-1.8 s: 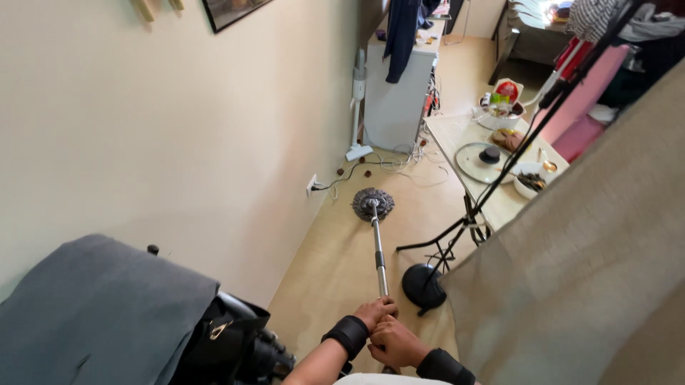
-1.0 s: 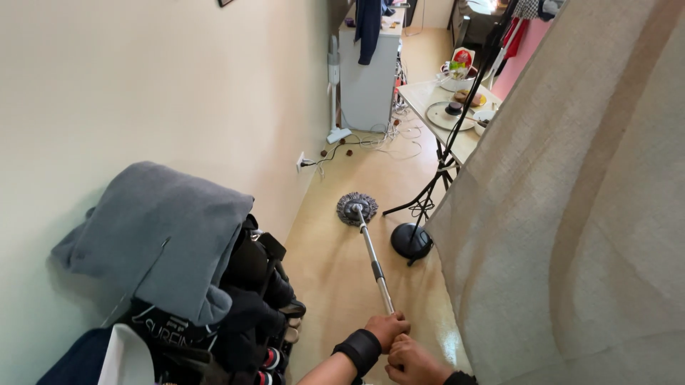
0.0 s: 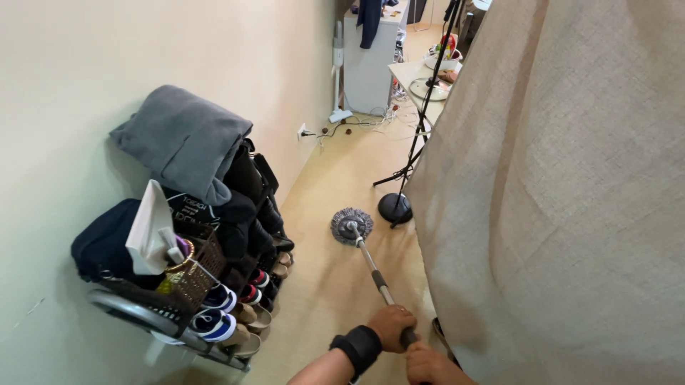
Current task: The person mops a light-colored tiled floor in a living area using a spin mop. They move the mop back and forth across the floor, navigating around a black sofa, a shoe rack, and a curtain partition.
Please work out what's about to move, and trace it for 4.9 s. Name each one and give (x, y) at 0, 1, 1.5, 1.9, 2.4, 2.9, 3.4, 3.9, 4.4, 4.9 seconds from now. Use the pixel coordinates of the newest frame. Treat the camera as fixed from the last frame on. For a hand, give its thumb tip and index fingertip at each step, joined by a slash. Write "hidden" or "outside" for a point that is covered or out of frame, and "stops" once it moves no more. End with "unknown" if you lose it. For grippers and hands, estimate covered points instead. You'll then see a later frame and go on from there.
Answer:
spin mop with gray head: (370, 265) (363, 309) (353, 244) (333, 167) (321, 141) (343, 185) (357, 240) (395, 342) outside outside
left hand: (416, 341)/(408, 330) outside (397, 319)/(397, 309) (361, 218)/(359, 202) (335, 236)/(331, 221) (318, 295)/(317, 286) (339, 361)/(338, 346) outside outside outside
right hand: (408, 384)/(422, 380) outside (405, 359)/(405, 355) (356, 222)/(355, 218) (324, 176)/(324, 174) (366, 249)/(365, 250) (389, 348)/(398, 341) outside outside outside

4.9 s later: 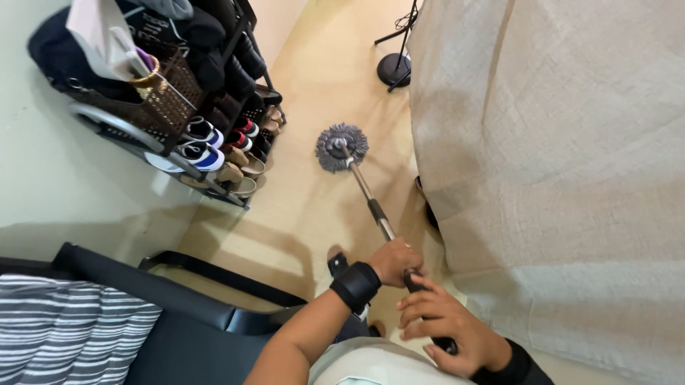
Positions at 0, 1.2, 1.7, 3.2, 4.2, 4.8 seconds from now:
spin mop with gray head: (375, 209) (314, 35) (374, 136) (389, 164) (415, 233) (431, 160)
left hand: (419, 280)/(413, 272) (346, 109)/(346, 92) (405, 215)/(417, 205) (377, 227)/(397, 206) (438, 284)/(431, 276) (441, 219)/(442, 211)
right hand: (431, 351)/(407, 338) (333, 109)/(335, 113) (406, 233)/(410, 245) (363, 246)/(367, 249) outside (444, 262)/(450, 265)

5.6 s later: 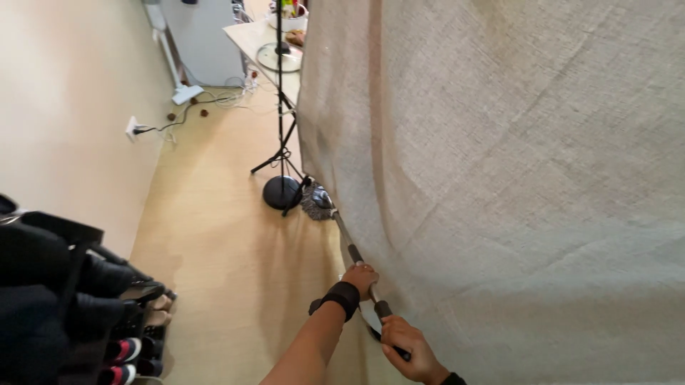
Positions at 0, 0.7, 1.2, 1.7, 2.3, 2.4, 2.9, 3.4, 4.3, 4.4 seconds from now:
spin mop with gray head: (351, 248) (300, 276) (317, 225) (302, 189) (306, 253) (311, 277) outside outside (289, 348) (290, 295)
left hand: (371, 290)/(373, 284) (391, 295)/(381, 283) (337, 245)/(333, 232) (320, 207)/(313, 194) (330, 258)/(321, 266) (331, 272)/(323, 281) outside outside (316, 335)/(309, 340) (314, 298)/(303, 300)
right hand: (385, 344)/(391, 348) (452, 291)/(463, 294) (353, 182)/(357, 176) (303, 101)/(313, 95) (250, 160)/(263, 144) (250, 195)/(263, 177) outside unknown

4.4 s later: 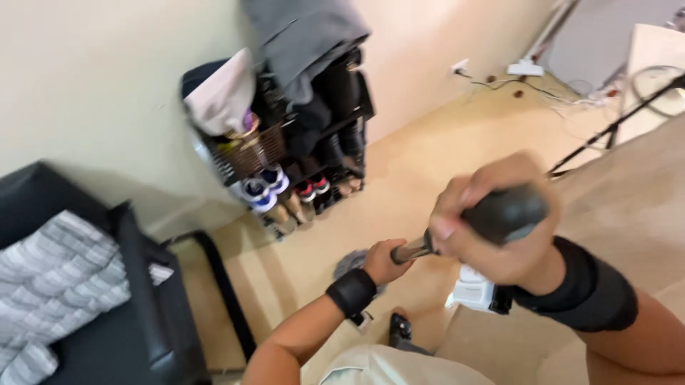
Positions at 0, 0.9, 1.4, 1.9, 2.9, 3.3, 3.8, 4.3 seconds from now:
spin mop with gray head: (402, 253) (430, 186) (352, 312) outside (197, 339) (155, 342) (233, 310) (258, 352)
left hand: (413, 258)/(406, 251) (434, 203)/(431, 195) (378, 290)/(369, 271) outside (243, 289)/(237, 288) (254, 303)/(231, 281) (299, 302)/(285, 306) (343, 344)/(316, 346)
right hand: (445, 215)/(478, 192) (428, 246)/(425, 233) outside/(343, 372) outside outside outside outside outside

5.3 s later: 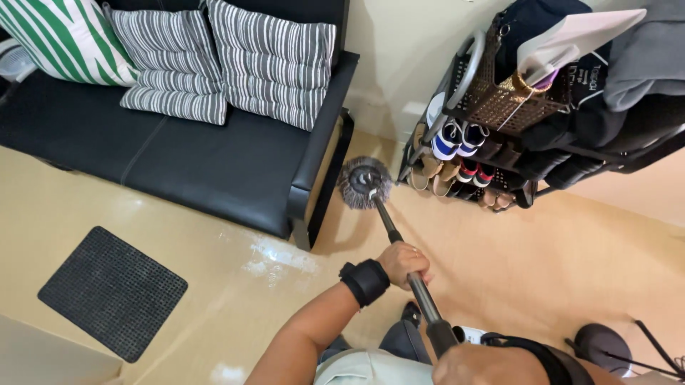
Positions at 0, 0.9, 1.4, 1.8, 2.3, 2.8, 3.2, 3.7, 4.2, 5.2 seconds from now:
spin mop with gray head: (394, 236) (494, 163) (446, 221) (393, 315) (323, 332) (320, 308) (372, 311) (454, 367) (344, 341) (236, 244)
left hand: (429, 277)/(414, 273) (470, 177)/(463, 172) (443, 221)/(433, 212) (408, 314)/(394, 311) (332, 273)/(325, 280) (313, 271)/(290, 264) (417, 281)/(402, 294) (513, 345)/(506, 362) (387, 346)/(385, 359) (278, 328)/(264, 304)
right hand: outside (652, 212)/(683, 209) (654, 205)/(661, 210) unknown

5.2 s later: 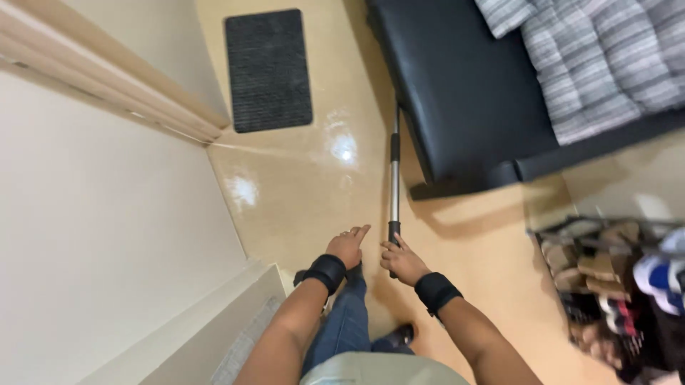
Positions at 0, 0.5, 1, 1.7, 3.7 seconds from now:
spin mop with gray head: (395, 160) (414, 234) (473, 327) outside outside
left hand: (358, 252)/(367, 225) (411, 322)/(432, 314) outside outside/(511, 384) (551, 354)/(552, 351)
right hand: (390, 270)/(387, 266) outside outside outside outside

